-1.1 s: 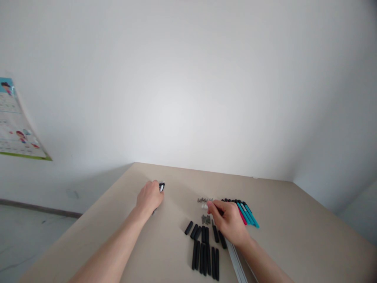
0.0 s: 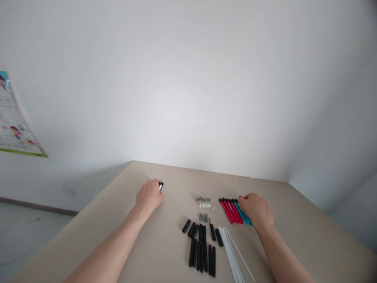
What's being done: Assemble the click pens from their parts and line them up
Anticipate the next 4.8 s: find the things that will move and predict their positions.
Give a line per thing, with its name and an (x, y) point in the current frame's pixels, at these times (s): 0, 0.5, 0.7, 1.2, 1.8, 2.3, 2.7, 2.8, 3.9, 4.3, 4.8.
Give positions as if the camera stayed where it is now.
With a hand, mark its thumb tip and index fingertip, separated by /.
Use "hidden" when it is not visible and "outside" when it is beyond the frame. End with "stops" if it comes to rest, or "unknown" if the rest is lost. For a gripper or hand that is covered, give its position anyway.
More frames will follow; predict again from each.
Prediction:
white click pen with black grip: (160, 188) (157, 195) (156, 198) stops
teal pen barrel: hidden hidden hidden (199, 204) (198, 200) (197, 202) (196, 197) (195, 197) (194, 201) stops
left hand: (156, 190)/(157, 189) (178, 192)/(183, 185) (190, 205)/(195, 201) (201, 213)/(201, 202) (193, 199)/(198, 200) (189, 199)/(202, 194) (191, 197)/(197, 197) (190, 196)/(195, 197) (187, 202)/(193, 204) (179, 207)/(193, 203) (180, 209)/(197, 204)
right hand: (243, 197)/(244, 202) (243, 199)/(244, 203) (245, 199)/(246, 203) (204, 205)/(193, 200) (206, 201)/(202, 201) (202, 208)/(198, 209) (206, 203)/(204, 209) (210, 201)/(208, 206) (218, 218)/(212, 222) (218, 204)/(215, 206) (216, 218)/(212, 220)

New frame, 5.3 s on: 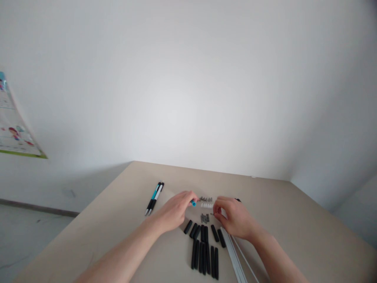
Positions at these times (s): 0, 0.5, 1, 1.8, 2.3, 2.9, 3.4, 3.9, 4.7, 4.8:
teal pen barrel: (193, 203) (193, 202) (196, 215) (194, 210) (191, 207) (194, 209) (193, 207) (195, 204) (198, 205) (198, 206)
white ink refill: (243, 256) (243, 256) (245, 255) (246, 252) (240, 246) (236, 244) hidden hidden hidden hidden
small white plastic click piece: hidden hidden hidden (215, 208) (215, 208) (215, 207) (211, 200) (203, 202) hidden hidden
left hand: (182, 209)/(199, 204) (187, 204)/(197, 205) (194, 214)/(198, 219) (193, 211)/(197, 216) (193, 208)/(191, 213) (194, 210)/(195, 215) (197, 205)/(201, 212) (198, 206)/(203, 206) (198, 209)/(204, 206) (198, 209)/(203, 207)
right hand: (219, 214)/(216, 217) (220, 218)/(216, 221) (209, 218)/(207, 221) (242, 238)/(241, 242) (237, 231)/(240, 234) (219, 207)/(216, 206) (213, 200)/(213, 204) (207, 203)/(204, 204) (206, 206)/(203, 208) (206, 206)/(203, 209)

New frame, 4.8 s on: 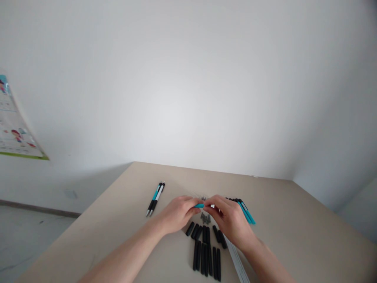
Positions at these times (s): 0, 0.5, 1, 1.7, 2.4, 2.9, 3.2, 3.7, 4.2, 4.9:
teal pen barrel: (199, 206) (200, 207) (195, 201) (197, 207) (190, 219) (185, 230) hidden hidden hidden hidden
white ink refill: hidden hidden (241, 246) (207, 213) (205, 211) (203, 218) (203, 209) (198, 200) (202, 206) (201, 211)
small metal spring: hidden hidden hidden hidden hidden hidden hidden (208, 217) (211, 202) (203, 210)
left hand: (200, 210)/(205, 208) (202, 210)/(206, 210) (196, 203)/(202, 205) (201, 209)/(204, 211) (204, 212)/(203, 224) (205, 220)/(203, 232) (202, 209)/(198, 217) (195, 201)/(192, 211) (196, 206)/(194, 216) (197, 210)/(195, 219)
right hand: (207, 207)/(204, 209) (206, 208)/(204, 206) (240, 239)/(247, 243) (216, 217)/(217, 222) (211, 207)/(211, 214) (205, 210)/(214, 228) (209, 204)/(213, 218) (212, 217)/(209, 217) (214, 203)/(212, 205) (206, 210)/(202, 212)

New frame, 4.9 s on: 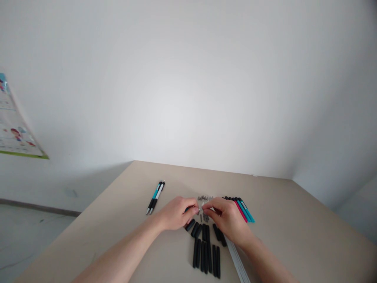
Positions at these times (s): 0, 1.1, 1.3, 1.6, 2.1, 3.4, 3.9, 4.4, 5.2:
teal pen barrel: hidden hidden hidden hidden hidden (184, 202) (187, 205) (189, 205) (192, 210)
white ink refill: (200, 210) (201, 211) (201, 211) (200, 211) hidden (194, 198) (198, 202) (199, 203) hidden
long black pen tube: (219, 262) (219, 262) (219, 262) (219, 262) (219, 262) (214, 202) (216, 197) (210, 202) (205, 209)
left hand: (197, 209)/(195, 217) (199, 212)/(196, 220) (200, 213)/(197, 221) (200, 213)/(197, 221) (200, 213)/(197, 221) (195, 198)/(192, 208) (197, 203)/(194, 212) (198, 206)/(198, 211) (200, 214)/(200, 211)
right hand: (206, 209)/(202, 211) (223, 226)/(224, 235) (222, 226)/(224, 236) (221, 228)/(220, 237) (221, 234)/(215, 238) (211, 204)/(214, 207) (214, 195)/(216, 197) (209, 201)/(211, 203) (204, 211)/(207, 220)

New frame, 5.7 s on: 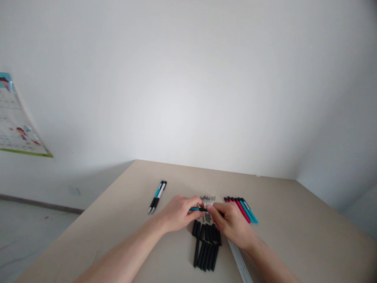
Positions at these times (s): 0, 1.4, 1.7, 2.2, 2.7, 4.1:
left hand: (202, 215)/(203, 211) (200, 210)/(203, 206) (200, 210)/(203, 209) (200, 209)/(201, 211) (201, 209)/(201, 213) (194, 204)/(197, 208)
right hand: (206, 208)/(216, 225) (207, 208)/(215, 224) (206, 209)/(215, 224) (207, 210)/(216, 225) (206, 210)/(214, 225) (220, 241)/(214, 226)

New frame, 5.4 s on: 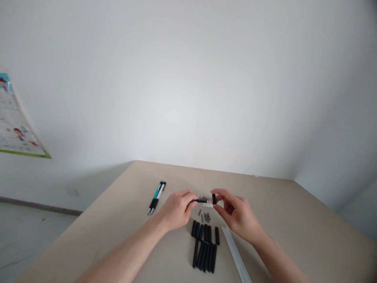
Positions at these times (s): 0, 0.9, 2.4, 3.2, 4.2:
short black rubber grip: (214, 199) (213, 202) (213, 202) (205, 210) (203, 210)
left hand: (194, 201)/(199, 204) (193, 199)/(197, 201) (197, 204)/(201, 206) (199, 211)/(199, 216) (203, 212)/(203, 212)
right hand: (216, 206)/(212, 194) (215, 209)/(208, 197) (212, 205)/(206, 201) (208, 210)/(208, 223) (204, 210)/(209, 226)

